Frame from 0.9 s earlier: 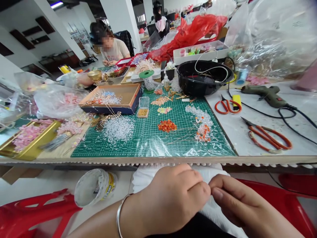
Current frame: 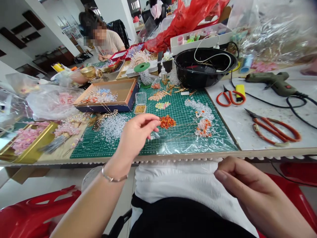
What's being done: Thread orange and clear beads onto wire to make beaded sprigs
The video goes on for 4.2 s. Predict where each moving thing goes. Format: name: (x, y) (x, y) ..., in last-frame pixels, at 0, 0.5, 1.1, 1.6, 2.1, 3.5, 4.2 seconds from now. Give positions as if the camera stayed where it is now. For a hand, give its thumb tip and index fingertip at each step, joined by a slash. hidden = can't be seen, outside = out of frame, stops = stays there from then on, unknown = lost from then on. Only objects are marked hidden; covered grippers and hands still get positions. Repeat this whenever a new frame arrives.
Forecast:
thin gold wire: (214, 172) (220, 205) (221, 209) (221, 209) (217, 204) (203, 191) (232, 187)
orange bead: (160, 121) (205, 192) (210, 200) (210, 200) (214, 203) hidden hidden
left hand: (160, 126)/(164, 125) (209, 201)/(204, 173) (214, 208)/(211, 179) (213, 207)/(210, 182) (211, 205)/(216, 202) (179, 106)/(180, 109) (183, 104)/(183, 105)
right hand: (214, 172)/(223, 189) (228, 214)/(233, 225) (233, 213)/outside (230, 214)/(230, 231) (219, 209)/(220, 215) (211, 195)/(217, 204) (233, 186)/(243, 208)

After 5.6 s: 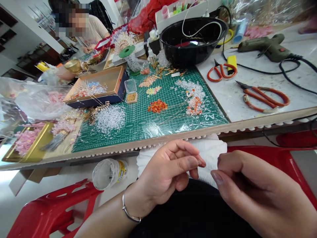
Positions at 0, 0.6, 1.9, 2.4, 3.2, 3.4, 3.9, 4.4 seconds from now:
thin gold wire: (210, 170) (202, 164) (220, 151) (216, 170) (206, 174) (207, 171) (213, 157) (208, 146)
clear bead: hidden hidden (199, 134) (201, 161) (202, 171) (206, 171) hidden hidden
left hand: (201, 160)/(196, 156) (197, 161)/(206, 161) (201, 137)/(198, 134) (204, 162)/(198, 158) (210, 173)/(201, 164) (209, 172)/(206, 169) (173, 101)/(179, 103) (172, 83)/(174, 89)
right hand: (213, 172)/(227, 191) (206, 166)/(217, 183) (222, 151)/(232, 166) (225, 181)/(226, 188) (216, 183)/(212, 188) (210, 176)/(212, 184) (219, 158)/(218, 170) (214, 144)/(219, 160)

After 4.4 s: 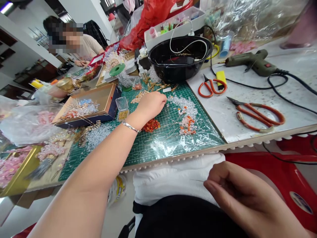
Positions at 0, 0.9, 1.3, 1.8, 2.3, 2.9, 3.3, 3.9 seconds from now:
thin gold wire: (204, 182) outside outside outside outside (232, 236) (232, 234) outside
clear bead: hidden (194, 230) outside (200, 235) outside hidden hidden hidden
left hand: (163, 101)/(165, 107) (198, 233)/(194, 226) outside/(197, 233) (201, 237)/(200, 225) outside (150, 203)/(146, 212) (126, 208)/(126, 186) outside
right hand: (210, 180)/(218, 202) outside outside outside outside outside outside outside

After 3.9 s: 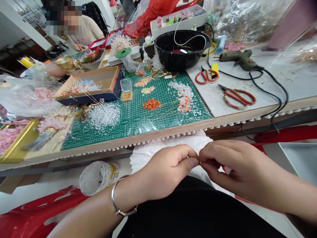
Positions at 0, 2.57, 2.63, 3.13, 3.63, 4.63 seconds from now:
thin gold wire: (200, 161) (186, 149) (188, 151) (188, 139) (191, 136) (200, 135)
left hand: (202, 160)/(200, 170) (176, 160)/(184, 149) (182, 160)/(190, 149) (195, 148)/(186, 144) unknown
right hand: (205, 162)/(203, 167) (187, 156)/(179, 148) (184, 154)/(173, 141) (190, 140)/(183, 129) (190, 133)/(194, 145) (198, 130)/(205, 144)

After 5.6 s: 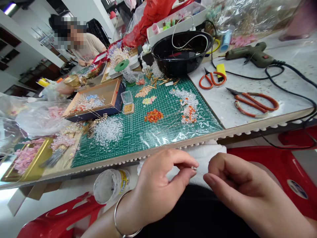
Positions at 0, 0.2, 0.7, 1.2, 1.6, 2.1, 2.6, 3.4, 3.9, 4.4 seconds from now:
thin gold wire: (202, 175) (200, 169) (208, 160) (215, 153) (209, 170) (209, 182) (199, 182) (191, 164) (193, 167) (201, 182)
clear bead: hidden hidden hidden (172, 99) (200, 166) (201, 178) hidden hidden hidden hidden
orange bead: hidden hidden hidden hidden hidden hidden hidden (147, 120) (143, 122) (188, 168)
left hand: (194, 169)/(197, 166) (190, 169)/(208, 168) (164, 95)/(168, 95) (171, 100)/(175, 102) (199, 166)/(198, 164) (203, 179)/(197, 175) (194, 182)/(199, 184) (145, 120)/(145, 122) (145, 124)/(146, 125) (190, 173)/(181, 170)
right hand: (201, 174)/(221, 192) (196, 170)/(199, 180) (206, 154)/(206, 167) (211, 151)/(224, 167) (212, 169)/(231, 191) (210, 182)/(231, 206) (194, 182)/(199, 191) (189, 160)/(200, 175) (192, 163)/(204, 180) (206, 183)/(220, 206)

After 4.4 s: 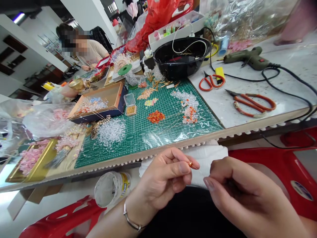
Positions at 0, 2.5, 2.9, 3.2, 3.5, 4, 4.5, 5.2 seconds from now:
thin gold wire: (203, 177) hidden hidden hidden (202, 192) (197, 193) (197, 191) (206, 172)
tiny gold bead: hidden hidden hidden (139, 109) (186, 180) (190, 187) (193, 187) hidden
left hand: (193, 168)/(184, 166) (131, 108)/(130, 104) unknown

